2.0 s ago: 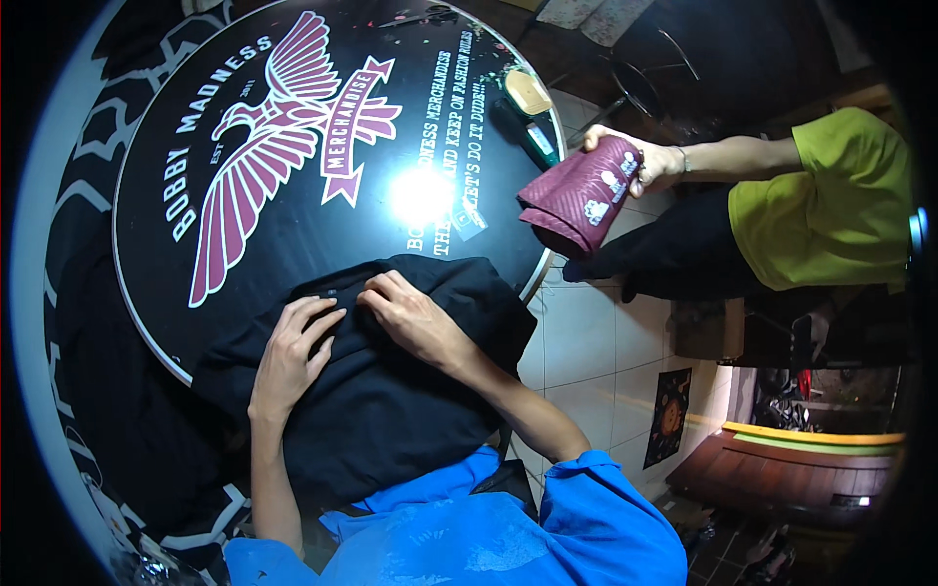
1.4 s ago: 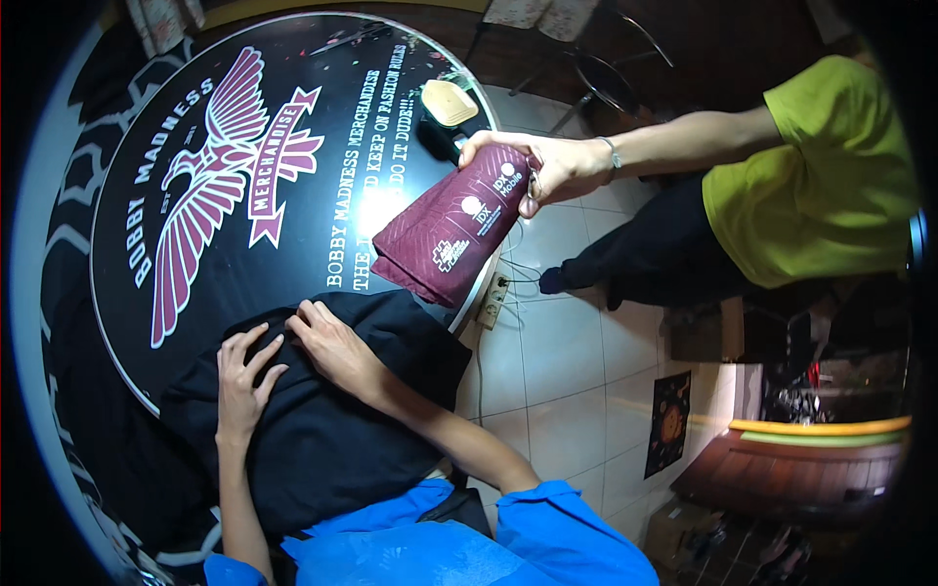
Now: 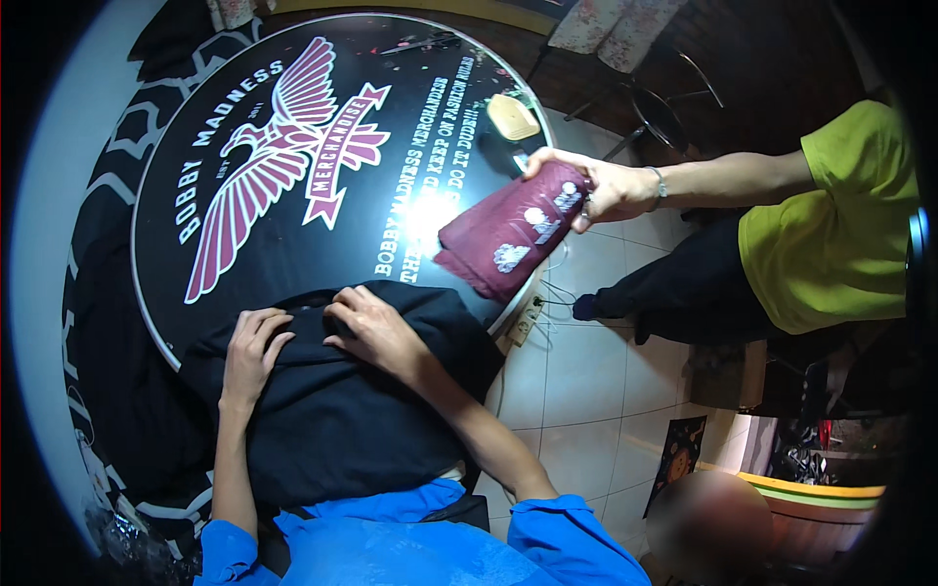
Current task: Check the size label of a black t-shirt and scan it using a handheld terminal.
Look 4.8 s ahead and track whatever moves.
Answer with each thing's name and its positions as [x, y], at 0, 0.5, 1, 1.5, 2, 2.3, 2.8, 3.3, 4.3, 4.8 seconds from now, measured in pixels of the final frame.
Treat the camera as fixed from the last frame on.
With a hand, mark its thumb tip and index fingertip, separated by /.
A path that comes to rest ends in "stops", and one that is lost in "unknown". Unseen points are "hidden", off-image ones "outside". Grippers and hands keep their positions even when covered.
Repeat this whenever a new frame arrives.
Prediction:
black t-shirt: [352, 393] [335, 392] [330, 393] [330, 398] [322, 400] [323, 396] stops
left hand: [287, 336]/[285, 319] [308, 348]/[294, 302] [312, 350]/[302, 299] [309, 347]/[285, 299] [280, 318]/[277, 310] [284, 308]/[280, 297] [312, 328]/[308, 310] [312, 351]/[299, 298] stops
right hand: [327, 342]/[327, 312] [344, 337]/[342, 293] [348, 340]/[346, 285] [343, 332]/[357, 300] [344, 322]/[355, 288] [350, 316]/[358, 287] [343, 331]/[342, 305] [352, 342]/[352, 295] [350, 344]/[347, 299] [345, 343]/[342, 292]

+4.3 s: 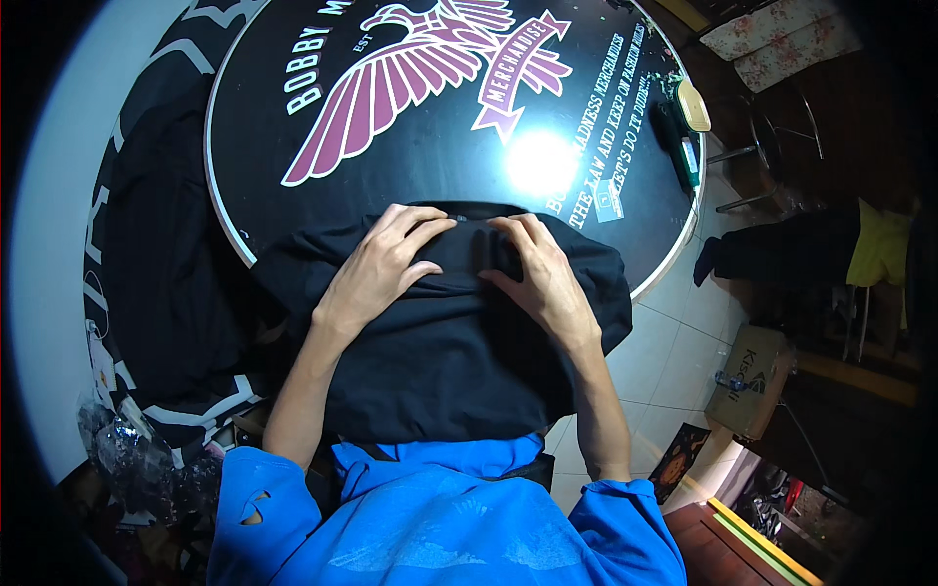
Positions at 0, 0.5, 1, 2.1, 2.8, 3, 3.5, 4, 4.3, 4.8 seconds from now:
left hand: [444, 271]/[449, 221] [434, 267]/[437, 213] [432, 270]/[439, 214] [433, 282]/[435, 218] [432, 271]/[429, 224] [433, 271]/[431, 222] [426, 271]/[435, 196] [428, 271]/[426, 219] [429, 271]/[427, 223] [428, 271]/[430, 209]
right hand: [485, 275]/[496, 226] [477, 272]/[489, 216] [479, 277]/[486, 214] [475, 287]/[486, 215] [481, 272]/[495, 226] [479, 274]/[494, 224] [483, 273]/[487, 197] [482, 275]/[498, 237] [484, 274]/[496, 243] [477, 270]/[495, 211]

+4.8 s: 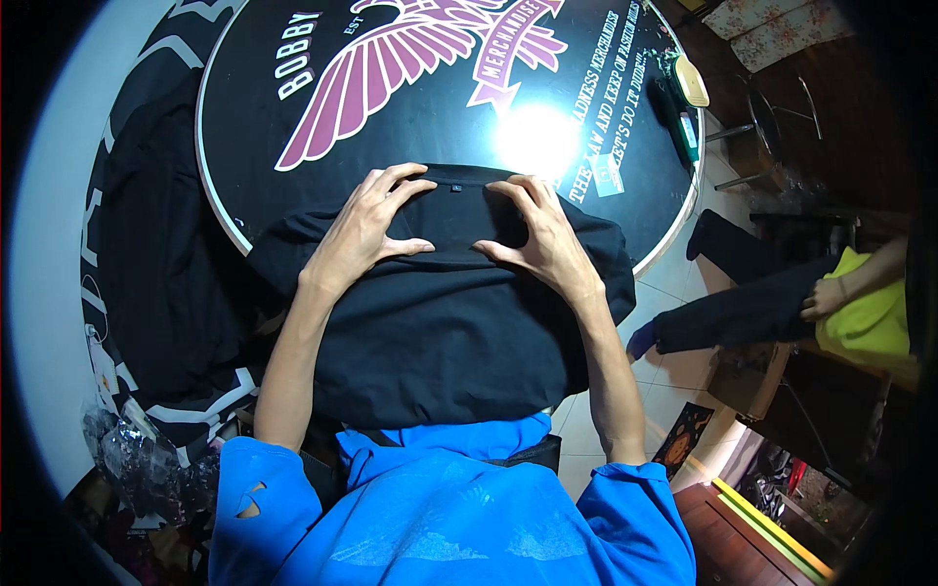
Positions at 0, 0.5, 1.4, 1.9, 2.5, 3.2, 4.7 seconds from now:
left hand: [429, 251]/[429, 187] [427, 250]/[430, 180] [428, 249]/[431, 198] [428, 248]/[431, 197] [434, 241]/[437, 190] [433, 250]/[432, 193] [427, 246]/[410, 229]
right hand: [479, 248]/[496, 188] [479, 246]/[492, 177] [493, 248]/[494, 223] [494, 249]/[492, 235] [483, 228]/[484, 200] [475, 251]/[481, 197] [589, 171]/[605, 168]

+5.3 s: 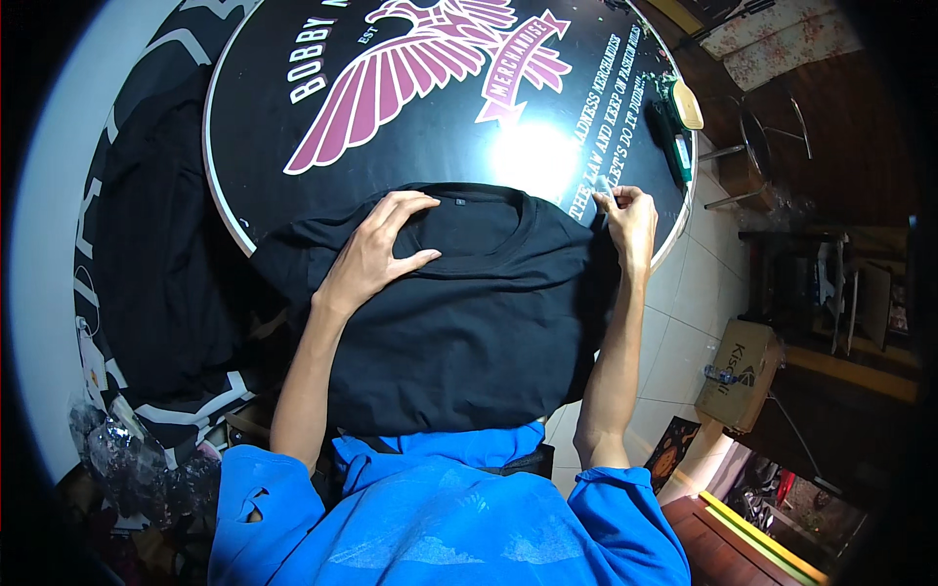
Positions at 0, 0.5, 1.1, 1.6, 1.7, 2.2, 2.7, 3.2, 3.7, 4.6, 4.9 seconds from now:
clear size L label with white print: [602, 199] [566, 191] [456, 233] stops
left hand: [437, 256]/[434, 206] [435, 269]/[433, 253] [434, 289]/[444, 275] [435, 289]/[444, 270] [434, 287]/[443, 268] [424, 252]/[428, 236] [430, 257]/[429, 220] [434, 279]/[431, 265] [433, 247]/[432, 233] [437, 259]/[439, 232] [434, 261]/[437, 236]
right hand: [593, 197]/[619, 191] [548, 196]/[558, 180] [463, 236]/[461, 210] [457, 292]/[471, 275] [461, 288]/[475, 273] [479, 268]/[487, 242] [465, 262]/[467, 228] [468, 260]/[465, 237] [469, 269]/[471, 252] [466, 261]/[464, 236] [468, 263]/[470, 236]

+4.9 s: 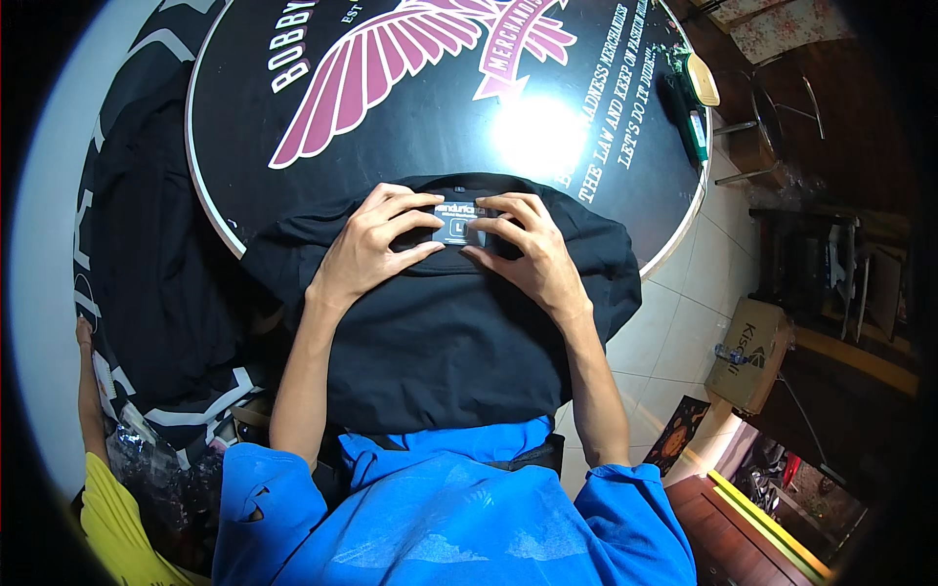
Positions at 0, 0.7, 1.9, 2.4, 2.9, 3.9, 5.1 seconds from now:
left hand: [435, 250]/[437, 223] [441, 230]/[442, 186] [433, 240]/[435, 224] [425, 252]/[431, 233] [421, 246]/[434, 226] [440, 242]/[440, 197] [437, 274]/[435, 259]
right hand: [471, 252]/[473, 223] [476, 211]/[469, 183] [478, 254]/[484, 237] [483, 252]/[486, 237] [485, 254]/[488, 231] [473, 247]/[478, 201] [484, 269]/[485, 252]

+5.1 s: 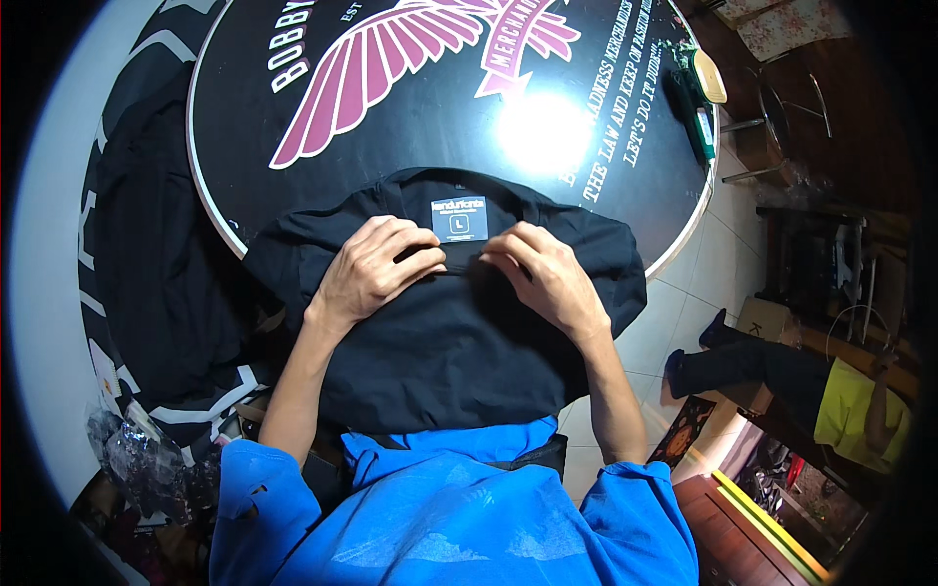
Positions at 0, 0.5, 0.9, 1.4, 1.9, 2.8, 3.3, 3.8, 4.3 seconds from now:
left hand: [439, 274]/[437, 259] [443, 280]/[442, 262] [436, 241]/[431, 229] [437, 245]/[437, 211] [435, 247]/[437, 220] [439, 231]/[443, 205] [437, 233]/[443, 198] [435, 223]/[440, 195] [429, 234]/[439, 217]
right hand: [487, 269]/[487, 252] [469, 248]/[467, 216] [469, 247]/[469, 214] [470, 247]/[469, 214] [476, 246]/[474, 215] [478, 232]/[480, 203] stops

